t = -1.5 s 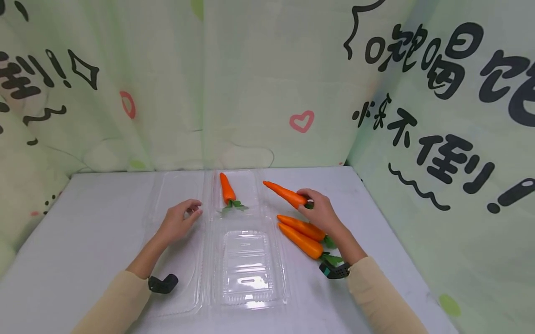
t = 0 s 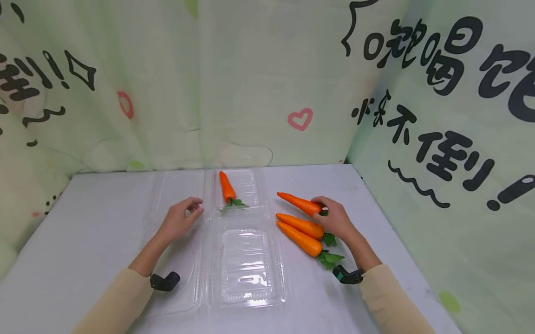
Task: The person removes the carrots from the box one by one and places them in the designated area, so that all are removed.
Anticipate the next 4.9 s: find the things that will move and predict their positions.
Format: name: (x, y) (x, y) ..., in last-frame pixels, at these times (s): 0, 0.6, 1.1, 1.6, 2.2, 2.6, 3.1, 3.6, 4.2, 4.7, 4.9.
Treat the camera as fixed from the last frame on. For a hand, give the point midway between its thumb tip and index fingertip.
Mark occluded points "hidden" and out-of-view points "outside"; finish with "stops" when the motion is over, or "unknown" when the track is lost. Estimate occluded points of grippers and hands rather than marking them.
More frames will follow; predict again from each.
orange carrot with green leaves: (302, 204) (300, 208) (299, 211) (300, 214) (288, 214) stops
right hand: (318, 207) (318, 210) (320, 210) (321, 212) (320, 212) (318, 208) (314, 206) (308, 205) (304, 203) (300, 201) (299, 201)

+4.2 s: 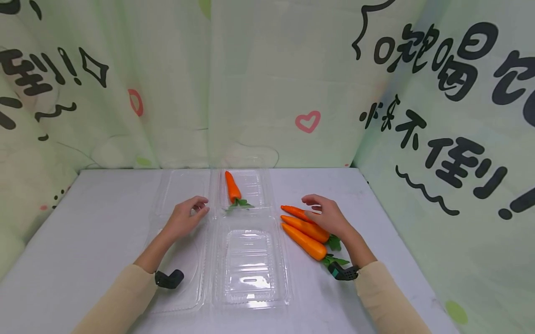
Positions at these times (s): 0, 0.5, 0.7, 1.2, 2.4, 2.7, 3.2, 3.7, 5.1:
right hand: (309, 205) (305, 203) (304, 203) (298, 202) (286, 197) (284, 196) (279, 196) (273, 195) (258, 193)

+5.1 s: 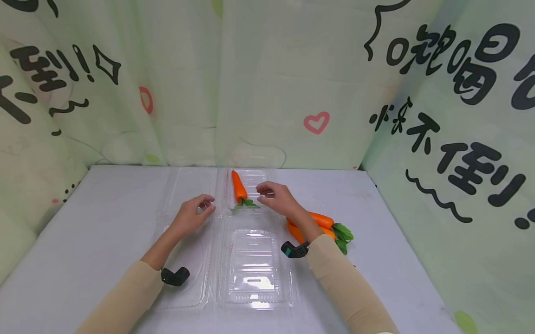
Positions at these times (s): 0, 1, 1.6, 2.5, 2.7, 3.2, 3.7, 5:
right hand: (264, 193) (257, 190) (250, 191) (248, 192) (247, 193) (247, 193) (246, 193) (246, 189)

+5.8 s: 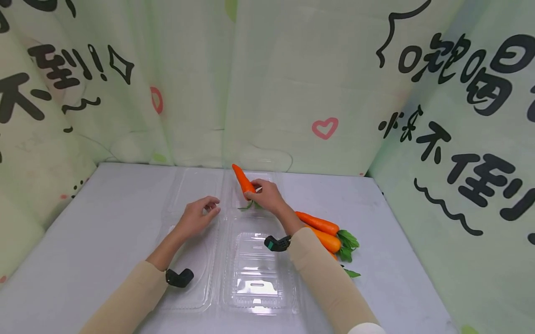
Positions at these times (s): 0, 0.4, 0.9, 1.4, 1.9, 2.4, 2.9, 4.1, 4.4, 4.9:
right hand: (254, 189) (256, 188) (256, 189) (257, 188) (257, 188) (257, 187) (259, 187) (268, 186) stops

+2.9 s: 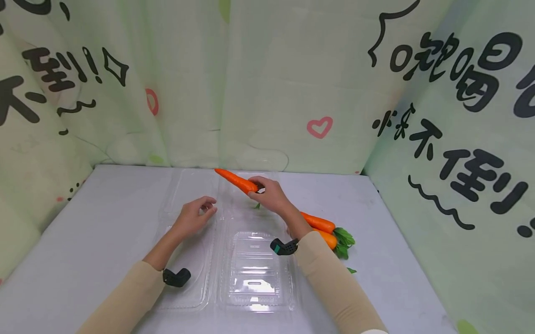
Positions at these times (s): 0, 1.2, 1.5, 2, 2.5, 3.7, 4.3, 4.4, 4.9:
orange carrot with green leaves: (239, 182) (248, 182) (249, 182) (250, 182) (252, 183) (258, 185) (261, 184) stops
right hand: (255, 187) (264, 186) (266, 187) (267, 187) (269, 187) (275, 188) (278, 189) stops

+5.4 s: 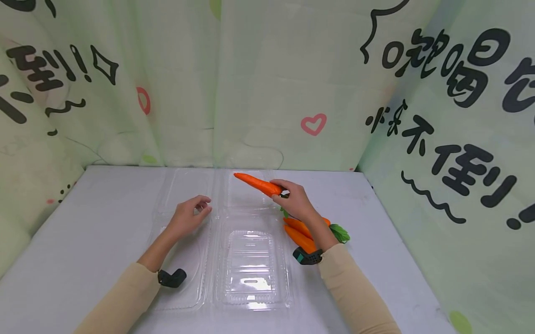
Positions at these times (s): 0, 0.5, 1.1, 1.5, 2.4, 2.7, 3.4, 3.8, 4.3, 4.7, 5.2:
orange carrot with green leaves: (260, 185) (263, 186) (265, 187) (268, 186) (272, 191) (275, 192) (279, 193) (281, 193) (283, 192) (285, 192) (289, 193)
right hand: (278, 189) (280, 189) (283, 190) (286, 188) (292, 191) (295, 191) (299, 192) (299, 193) (302, 193) (303, 194) (307, 194)

